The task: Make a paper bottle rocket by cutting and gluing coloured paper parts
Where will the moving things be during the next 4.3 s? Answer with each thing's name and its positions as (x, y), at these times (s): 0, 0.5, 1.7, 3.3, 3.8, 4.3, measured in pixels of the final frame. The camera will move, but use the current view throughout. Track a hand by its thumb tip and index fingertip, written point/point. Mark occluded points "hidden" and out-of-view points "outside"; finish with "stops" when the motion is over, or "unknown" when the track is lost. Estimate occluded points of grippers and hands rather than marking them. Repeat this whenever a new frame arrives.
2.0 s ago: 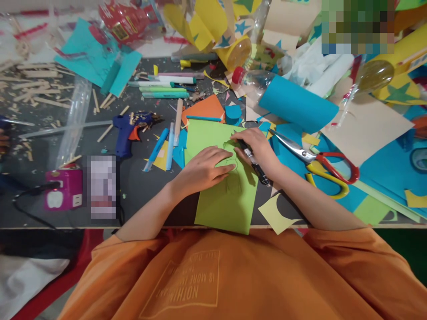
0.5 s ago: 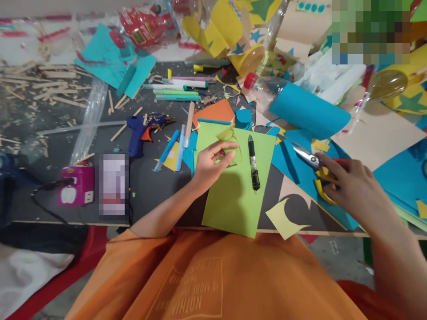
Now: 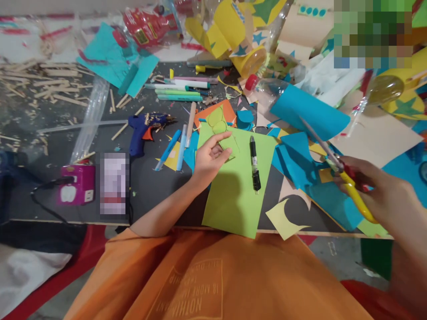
green paper strip with drawn propeller outline: (221, 132) (211, 125) (206, 127) (209, 127) (212, 130) (219, 133)
scissors with red and yellow handles: (341, 172) (275, 192) (262, 191) hidden hidden (269, 192)
left hand: (238, 147)/(232, 135) (233, 147)/(224, 124) (233, 150)/(215, 115) (230, 154)/(215, 114) (224, 148)/(212, 115) (231, 154)/(221, 117)
right hand: (331, 174)/(330, 162) (280, 197)/(263, 199) (259, 190)/(253, 201) unknown

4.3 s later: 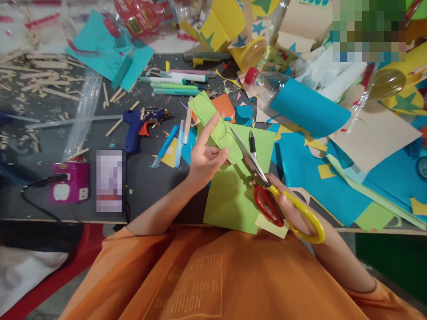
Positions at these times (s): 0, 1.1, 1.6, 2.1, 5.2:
green paper strip with drawn propeller outline: (218, 128) (226, 127) (229, 129) (229, 130) (228, 148)
left hand: (229, 149)/(220, 111) (226, 147)/(222, 117) (232, 151)/(230, 119) (231, 150)/(230, 122) (232, 142)/(206, 161)
right hand: (277, 194)/(254, 189) (285, 204)/(261, 194) unknown

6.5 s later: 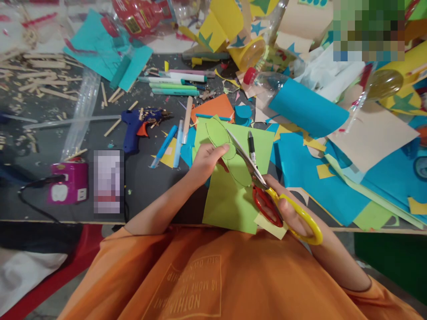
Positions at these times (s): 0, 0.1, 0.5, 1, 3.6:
green paper strip with drawn propeller outline: (228, 149) (228, 149) (225, 150) (222, 148) (239, 156)
left hand: (232, 145)/(208, 162) (230, 141)/(211, 162) (228, 139)/(204, 159) (227, 132)/(219, 157) (244, 151)/(233, 174)

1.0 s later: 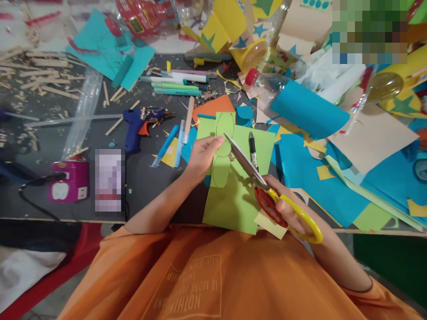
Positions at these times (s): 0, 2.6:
green paper strip with drawn propeller outline: (223, 148) (239, 157)
left hand: (228, 132)/(220, 157) (246, 152)/(234, 174)
right hand: (277, 203)/(256, 196) (280, 199)/(250, 185)

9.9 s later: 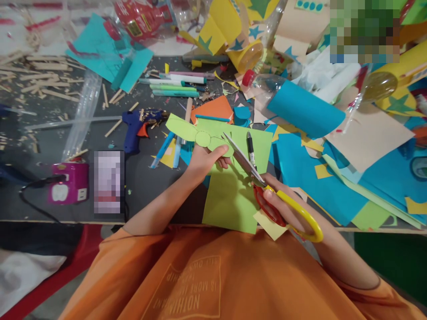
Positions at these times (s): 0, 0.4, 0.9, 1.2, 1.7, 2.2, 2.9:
green paper strip with drawn propeller outline: (202, 138) (207, 134) (209, 131) (209, 135) (215, 138) (218, 138) (219, 136)
left hand: (229, 148)/(226, 154) (230, 143)/(225, 151) (231, 140)/(223, 154) (232, 141)/(225, 154) (237, 147)/(228, 160) (237, 148)/(226, 167) (231, 144)/(221, 163)
right hand: (258, 190)/(253, 193) (263, 192)/(258, 195) (264, 195)/(263, 197) (269, 200)/(256, 193) (270, 199)/(255, 194) (270, 200)/(261, 199) (271, 202)/(256, 195)

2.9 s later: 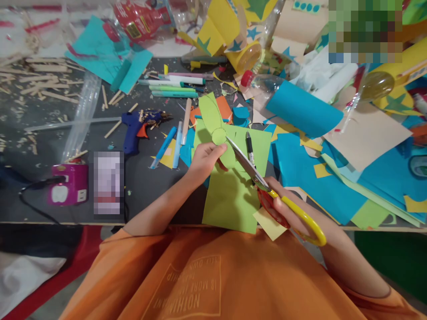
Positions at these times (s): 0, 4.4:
green paper strip with drawn propeller outline: (218, 136) (225, 146)

